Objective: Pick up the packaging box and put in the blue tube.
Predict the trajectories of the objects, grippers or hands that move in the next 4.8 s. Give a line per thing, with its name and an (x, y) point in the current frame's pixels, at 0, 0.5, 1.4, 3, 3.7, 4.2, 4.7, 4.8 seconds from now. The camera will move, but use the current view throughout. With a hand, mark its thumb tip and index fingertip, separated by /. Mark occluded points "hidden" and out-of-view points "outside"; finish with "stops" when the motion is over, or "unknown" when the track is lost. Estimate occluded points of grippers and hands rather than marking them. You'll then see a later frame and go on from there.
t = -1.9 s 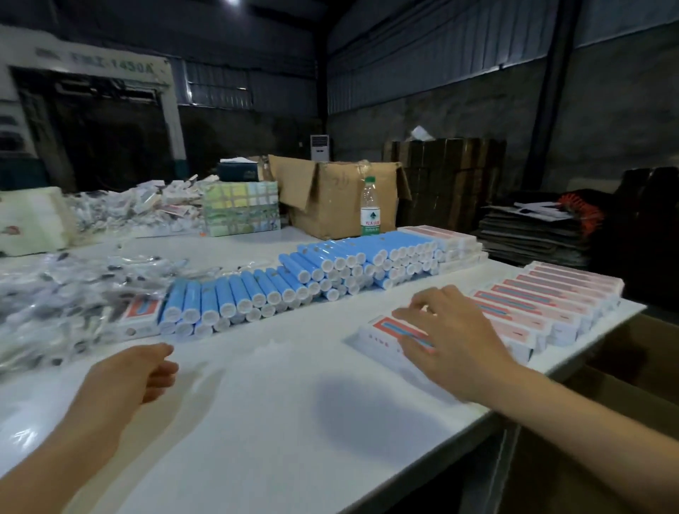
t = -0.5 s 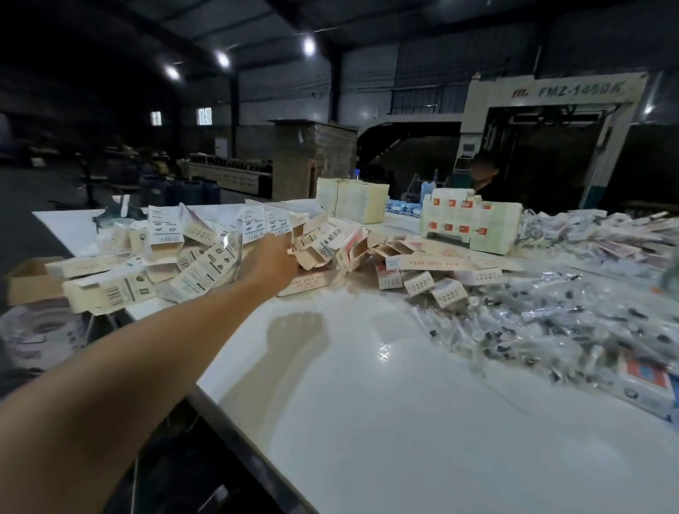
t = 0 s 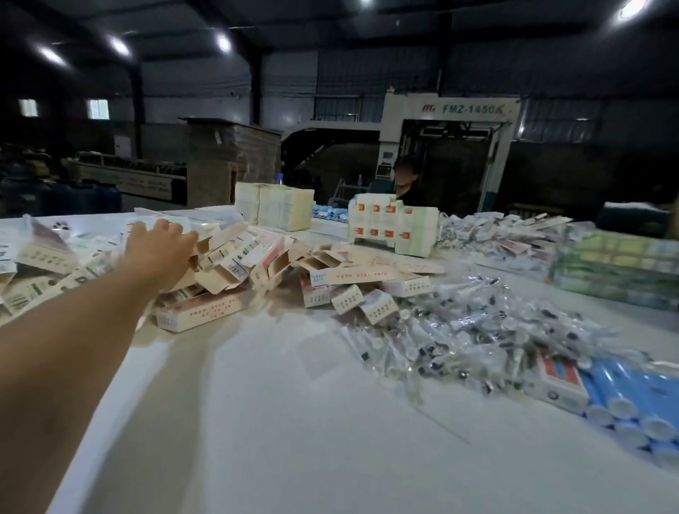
applicator in clear wrapper: hidden hidden hidden hidden hidden (455, 415) outside outside

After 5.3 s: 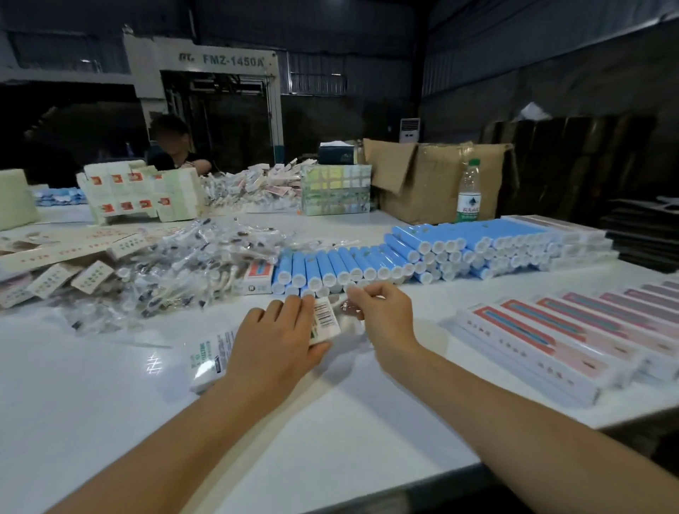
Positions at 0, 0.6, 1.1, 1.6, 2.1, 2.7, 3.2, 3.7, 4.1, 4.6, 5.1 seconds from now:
white and pink packaging box: (267, 344) (261, 335) (255, 325) (261, 336) (262, 339) (270, 338) (270, 343) (271, 337) (275, 334) (278, 335) (269, 334)
left hand: (314, 353)/(295, 309) (311, 331)/(287, 292) (303, 315)/(274, 281) (318, 327)/(289, 291) (321, 331)/(292, 297) (328, 336)/(299, 301) (312, 341)/(305, 304) (313, 328)/(298, 289) (324, 336)/(295, 285) (321, 344)/(293, 295) (317, 345)/(286, 295)
right hand: (345, 289)/(355, 296) (333, 288)/(327, 268) (336, 299)/(323, 289) (325, 306)/(340, 264) (324, 307)/(314, 303) (323, 306)/(319, 299) (322, 305)/(310, 300) (317, 304)/(333, 271) (336, 296)/(324, 282) (343, 297)/(330, 277) (333, 306)/(330, 309)

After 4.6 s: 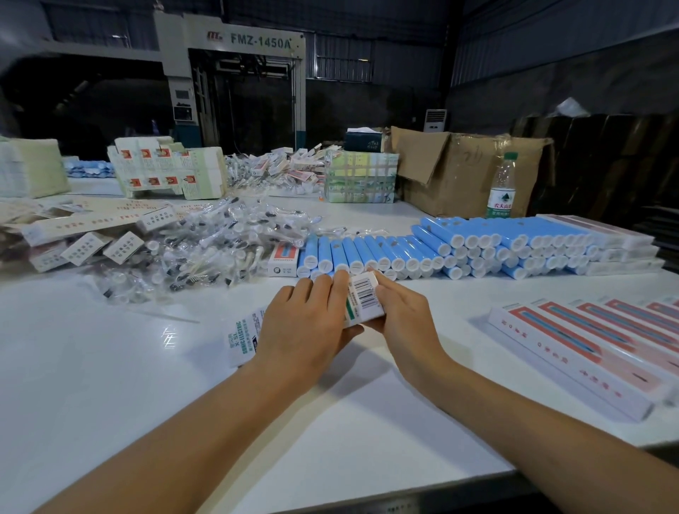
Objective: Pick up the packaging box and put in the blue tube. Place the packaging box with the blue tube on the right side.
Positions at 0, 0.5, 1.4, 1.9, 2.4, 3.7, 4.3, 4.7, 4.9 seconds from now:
white and pink packaging box: (307, 319) (297, 317) (294, 290) (400, 288) (631, 354) hidden hidden hidden hidden
left hand: (349, 331)/(324, 279) (345, 332)/(316, 279) (270, 245)/(300, 251) (273, 254)/(295, 269) (291, 281)/(306, 293) unknown
right hand: (375, 285)/(362, 263) (365, 293)/(364, 296) (309, 322)/(311, 268) (382, 305)/(375, 263) (571, 361)/(563, 329) unknown

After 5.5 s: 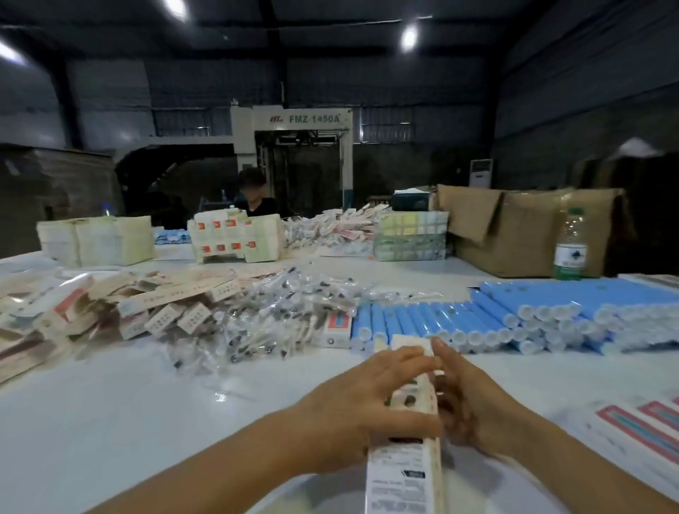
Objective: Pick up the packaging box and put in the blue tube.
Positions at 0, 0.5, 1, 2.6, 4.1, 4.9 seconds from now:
white and pink packaging box: (405, 429) (393, 395) (364, 391) (358, 393) hidden (368, 396)
left hand: (421, 428)/(452, 409) (357, 337)/(390, 316) (399, 396)/(376, 343) (401, 391)/(377, 339) unknown
right hand: (415, 340)/(399, 382) (443, 346)/(432, 364) (437, 343)/(429, 352) (470, 335)/(500, 313) unknown

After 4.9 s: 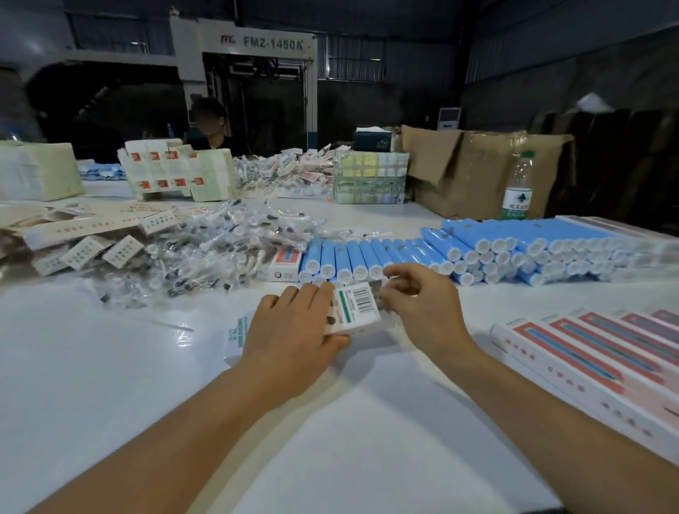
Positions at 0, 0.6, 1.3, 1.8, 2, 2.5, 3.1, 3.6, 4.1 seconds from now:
white and pink packaging box: (304, 321) (286, 309) (301, 325) (303, 313) (309, 319) (305, 318) (307, 319) (302, 320) (296, 324)
left hand: (351, 321)/(332, 267) (329, 300)/(301, 254) (350, 319)/(327, 269) (349, 304)/(319, 254) (356, 307)/(329, 256) (358, 312)/(331, 263) (360, 325)/(328, 280) (355, 310)/(323, 257) (358, 321)/(325, 266)
right hand: (383, 290)/(378, 272) (382, 289)/(374, 267) (367, 303)/(359, 297) (365, 283)/(411, 250) (359, 292)/(354, 287) (370, 273)/(344, 286) (376, 286)/(361, 269) (368, 291)/(362, 281) (367, 296)/(359, 293)

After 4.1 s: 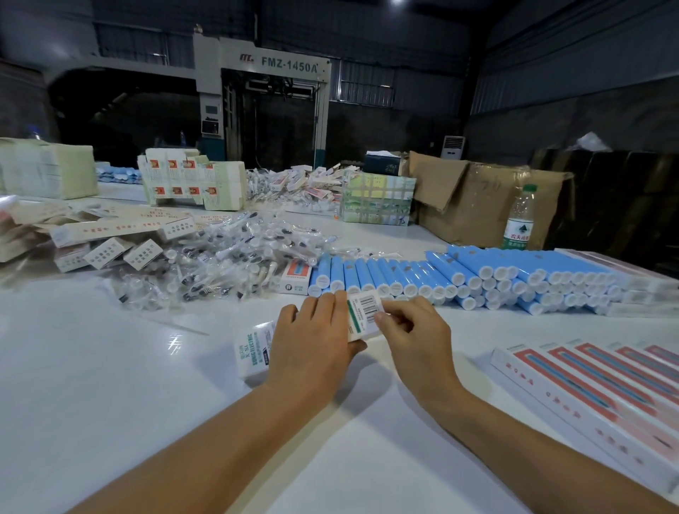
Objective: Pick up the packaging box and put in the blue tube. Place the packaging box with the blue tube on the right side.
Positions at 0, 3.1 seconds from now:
white and pink packaging box: (310, 334) (600, 398)
left hand: (368, 335)/(339, 281) (313, 281)/(330, 301)
right hand: (378, 312)/(371, 309) (604, 402)/(590, 360)

